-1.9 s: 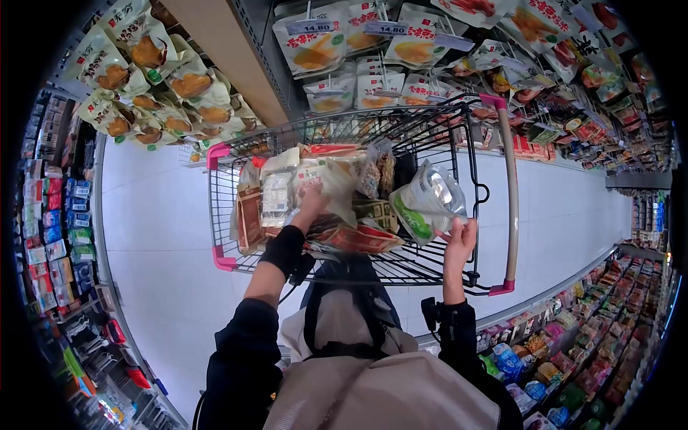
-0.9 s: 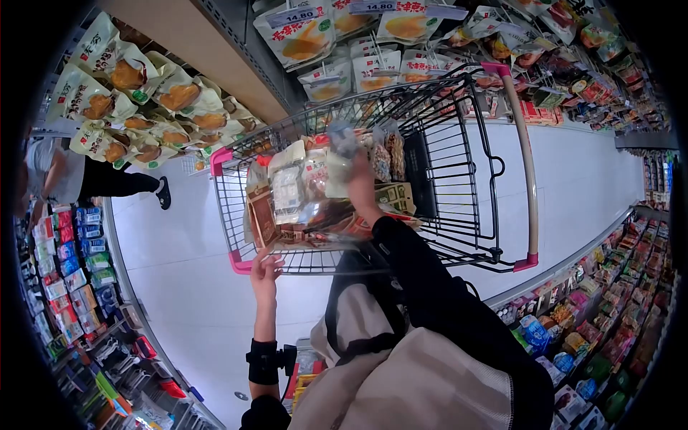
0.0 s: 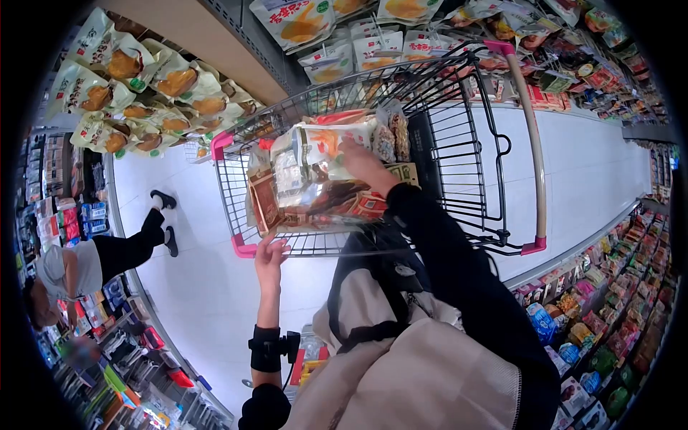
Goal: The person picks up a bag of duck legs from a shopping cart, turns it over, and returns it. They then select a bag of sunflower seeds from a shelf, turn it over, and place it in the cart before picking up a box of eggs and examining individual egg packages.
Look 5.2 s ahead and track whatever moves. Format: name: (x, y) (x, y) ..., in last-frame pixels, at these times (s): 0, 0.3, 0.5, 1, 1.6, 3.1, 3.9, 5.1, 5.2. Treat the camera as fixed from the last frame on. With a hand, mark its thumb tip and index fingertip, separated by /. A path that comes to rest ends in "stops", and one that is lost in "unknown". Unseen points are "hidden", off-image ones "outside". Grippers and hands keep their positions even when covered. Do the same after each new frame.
white braised duck leg bag: (323, 202) (323, 202) (323, 202) (320, 209) (320, 172) (473, 264) (485, 297) (480, 300) (474, 298)
left hand: (276, 244)/(273, 235) (280, 233)/(278, 222) (294, 230)/(298, 219) (298, 224)/(301, 221) (267, 247)/(265, 235) (409, 348)/(412, 317) (420, 369)/(421, 339) stops
right hand: (346, 157)/(341, 150) (399, 184)/(394, 173) (429, 215)/(423, 207) (447, 233)/(442, 227) (430, 214)/(420, 195) (538, 316)/(531, 284) (546, 339)/(538, 322) (539, 337)/(532, 321) (534, 334)/(527, 318)

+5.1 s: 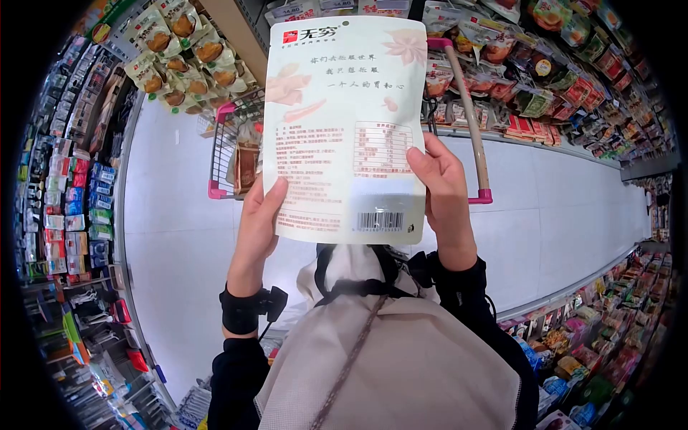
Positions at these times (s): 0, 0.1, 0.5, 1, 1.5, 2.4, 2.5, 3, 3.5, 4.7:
white braised duck leg bag: (345, 131) (339, 132) (293, 113) (226, 71) (266, 69) (234, 96) (236, 99) (234, 100) (231, 105) (219, 116)
left hand: (279, 179)/(291, 162) (276, 181)/(288, 164) (250, 160)/(263, 149) (211, 124)/(220, 117) (241, 147)/(240, 116) (203, 139)/(216, 143) (204, 141)/(215, 144) (206, 147)/(216, 149) (205, 144)/(215, 146) (193, 141)/(201, 127)
right hand: (411, 152)/(398, 138) (404, 151)/(392, 138) (352, 129)/(347, 123) (272, 114)/(301, 82) (290, 94)/(295, 84) (278, 107)/(281, 101) (284, 110)/(284, 106) (284, 113)/(281, 109) (279, 109)/(275, 107) (325, 139)/(325, 135)

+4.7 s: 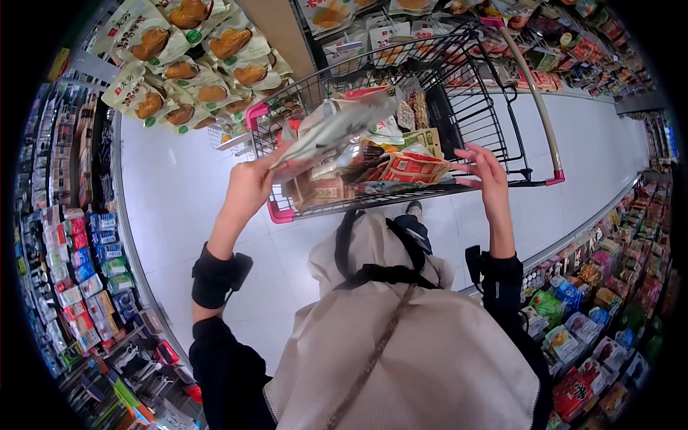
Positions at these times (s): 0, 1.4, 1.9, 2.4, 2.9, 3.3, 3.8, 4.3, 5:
white braised duck leg bag: (333, 131) (352, 173) (352, 173) (352, 173) (352, 173) hidden hidden hidden hidden
left hand: (275, 169)/(282, 147) (307, 225)/(305, 217) (299, 230)/(298, 225) (279, 239)/(279, 236) (269, 230)/(272, 224) (428, 174)/(427, 161) (605, 235)/(612, 227) (626, 222)/(626, 213) (623, 132)/(621, 126)
right hand: (481, 154)/(467, 145) (466, 195)/(466, 186) (474, 197)/(477, 190) (455, 209)/(459, 202) (448, 209)/(452, 201) (539, 213)/(539, 203) (595, 258)/(594, 251) (601, 255)/(599, 250) (625, 173)/(622, 168)

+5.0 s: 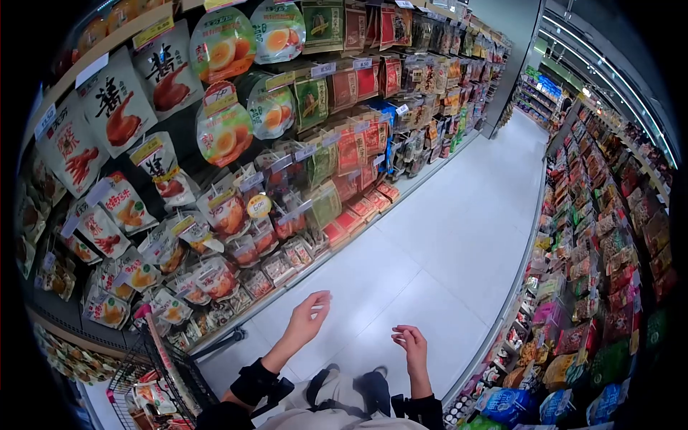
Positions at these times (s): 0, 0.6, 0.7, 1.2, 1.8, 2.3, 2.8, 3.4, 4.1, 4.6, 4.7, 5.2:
plain red sunflower seed bag: (387, 26) (387, 26) (387, 26) (387, 26) (387, 26) (387, 26) (390, 27) (406, 29) (412, 71) stops
left hand: (328, 307)/(328, 294) (416, 214)/(413, 206) (421, 204)/(418, 197) (397, 177)/(392, 172) (390, 136)/(386, 133) (395, 82)/(391, 76) (391, 37)/(380, 32) (408, 35)/(401, 33) (416, 83)/(408, 80) (415, 87)/(408, 85) (415, 87)/(408, 85) (404, 86)/(398, 88)
right hand: (407, 330)/(399, 327) (465, 226)/(458, 227) (465, 217)/(459, 218) (435, 181)/(430, 183) (421, 142)/(417, 144) (409, 110)/(405, 111) (414, 103)/(411, 103) (420, 102)/(416, 104) (426, 84)/(418, 80) (425, 86)/(417, 84) (425, 86)/(417, 84) (431, 88)/(423, 81)

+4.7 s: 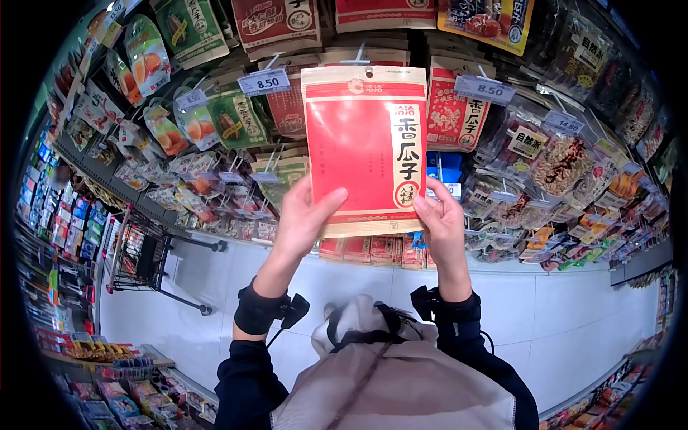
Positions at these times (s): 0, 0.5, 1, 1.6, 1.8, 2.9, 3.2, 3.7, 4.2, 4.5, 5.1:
plain red sunflower seed bag: (365, 152) (361, 145) (318, 173) (369, 175) (375, 157) outside outside (376, 6) stops
left hand: (341, 190)/(341, 172) (329, 168)/(341, 161) (346, 192)/(365, 220) (323, 193)/(335, 195) (324, 180)/(327, 179) (317, 3)/outside (324, 6)/outside (336, 18)/(319, 6) (286, 137)/(268, 111) (287, 236)/(266, 219) (243, 296)/(228, 284)
right hand: (418, 199)/(414, 176) (398, 222)/(400, 183) (429, 204)/(420, 184) (431, 183)/(419, 142) (420, 105)/(411, 95) outside outside outside (447, 181)/(443, 144) (414, 228)/(408, 213) (370, 256)/(363, 251)

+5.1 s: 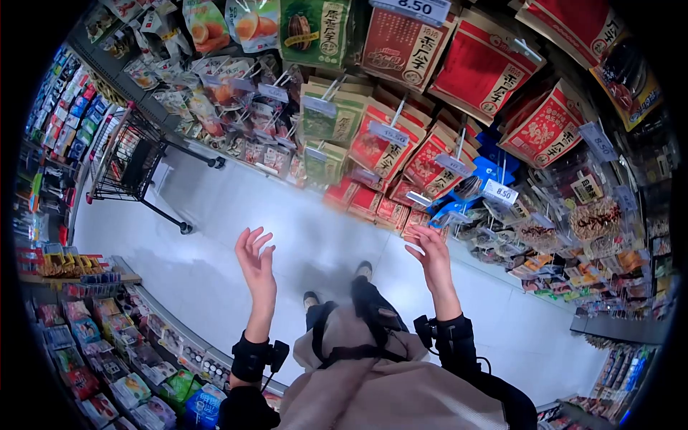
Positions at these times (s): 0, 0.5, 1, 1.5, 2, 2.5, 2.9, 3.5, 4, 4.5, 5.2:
left hand: (267, 248)/(249, 228) (207, 295)/(200, 279) (202, 307)/(198, 292) (207, 308)/(204, 293) (209, 307)/(205, 291) (216, 309)/(211, 291) (221, 311)/(220, 296) (236, 283)/(238, 271) (275, 220)/(278, 210) (275, 209)/(278, 200) (251, 214)/(255, 203)
right hand: (426, 237)/(417, 228) (326, 302)/(319, 293) (306, 323)/(300, 317) (308, 329)/(300, 323) (315, 334)/(306, 328) (321, 337)/(312, 331) (322, 337)/(313, 330) (351, 302)/(343, 297) (398, 169)/(412, 163) (392, 155)/(412, 149) (393, 156)/(406, 152)

